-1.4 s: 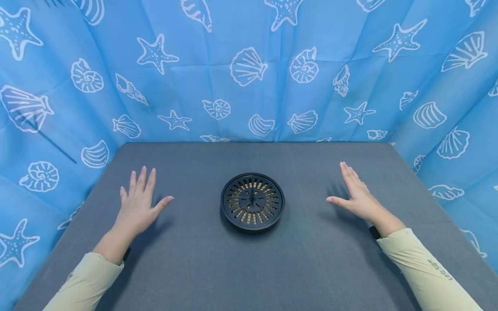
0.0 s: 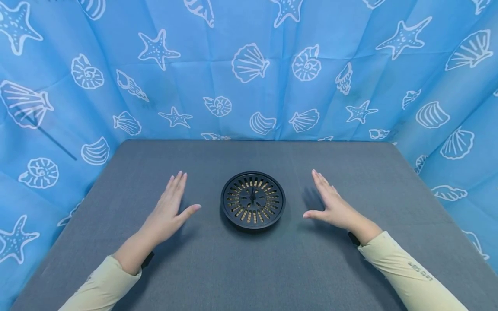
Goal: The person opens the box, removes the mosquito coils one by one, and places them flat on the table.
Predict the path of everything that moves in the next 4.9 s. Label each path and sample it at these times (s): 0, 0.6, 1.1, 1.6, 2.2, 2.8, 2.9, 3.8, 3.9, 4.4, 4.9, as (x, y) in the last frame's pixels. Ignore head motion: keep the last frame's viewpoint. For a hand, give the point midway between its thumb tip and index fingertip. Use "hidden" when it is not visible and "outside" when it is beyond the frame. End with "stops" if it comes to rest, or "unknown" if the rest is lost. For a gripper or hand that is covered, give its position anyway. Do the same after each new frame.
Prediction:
left hand: (197, 189) (206, 188) (222, 192) (240, 196) (258, 191) stops
right hand: (313, 193) (302, 199) (293, 202) (288, 202) (282, 202) stops

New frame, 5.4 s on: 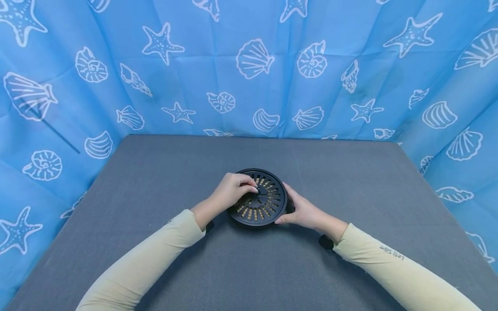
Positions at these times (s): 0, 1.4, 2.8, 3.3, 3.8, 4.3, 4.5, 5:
black slotted round lid: (256, 196) (228, 182) (186, 187) (186, 191) stops
left hand: (263, 190) (232, 175) (188, 180) (188, 183) (190, 184) (188, 178) (190, 176) (214, 181)

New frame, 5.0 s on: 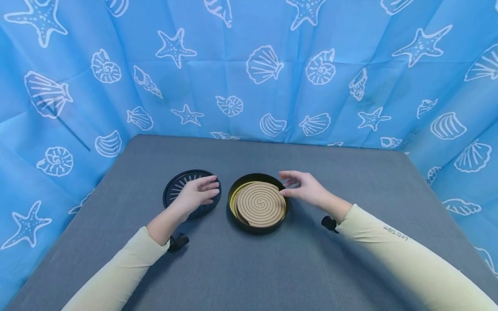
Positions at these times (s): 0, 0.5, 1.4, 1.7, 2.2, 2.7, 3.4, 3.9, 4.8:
tan spiral mosquito coil: (261, 204) (261, 204) (261, 205) (261, 205) (263, 203) (265, 202) (270, 194) (277, 178) (298, 155)
left hand: (221, 183) (235, 191) stops
right hand: (285, 183) (272, 176) (264, 184) (264, 180) (264, 177) (268, 185) (280, 175) (294, 164) (321, 150)

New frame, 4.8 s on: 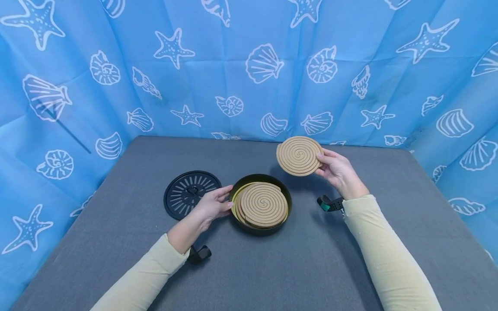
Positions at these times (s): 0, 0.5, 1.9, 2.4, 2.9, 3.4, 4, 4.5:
tan spiral mosquito coil: (300, 155) (305, 159) (304, 166) stops
right hand: (323, 150) (325, 155) (338, 167) (340, 165) (327, 158) (298, 168) (277, 180) (267, 182)

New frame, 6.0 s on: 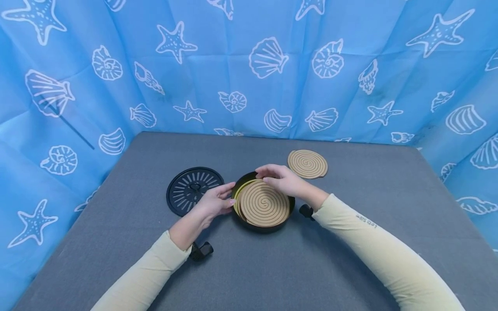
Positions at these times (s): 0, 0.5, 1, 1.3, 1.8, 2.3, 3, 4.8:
tan spiral mosquito coil: (265, 204) (267, 202) (268, 201) (270, 201) (274, 194) (284, 178) (311, 155) hidden
right hand: (265, 175) (268, 177) (269, 182) (275, 180) (283, 174) (298, 162) (332, 144) unknown

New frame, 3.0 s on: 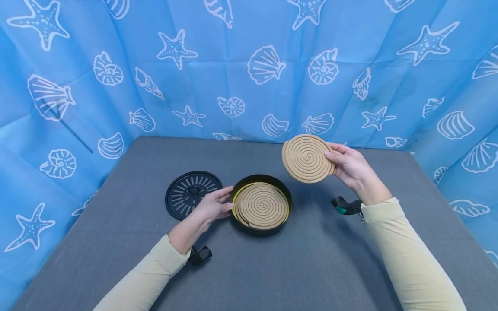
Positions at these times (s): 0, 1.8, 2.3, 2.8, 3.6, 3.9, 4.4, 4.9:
tan spiral mosquito coil: (308, 158) hidden hidden hidden (353, 171) stops

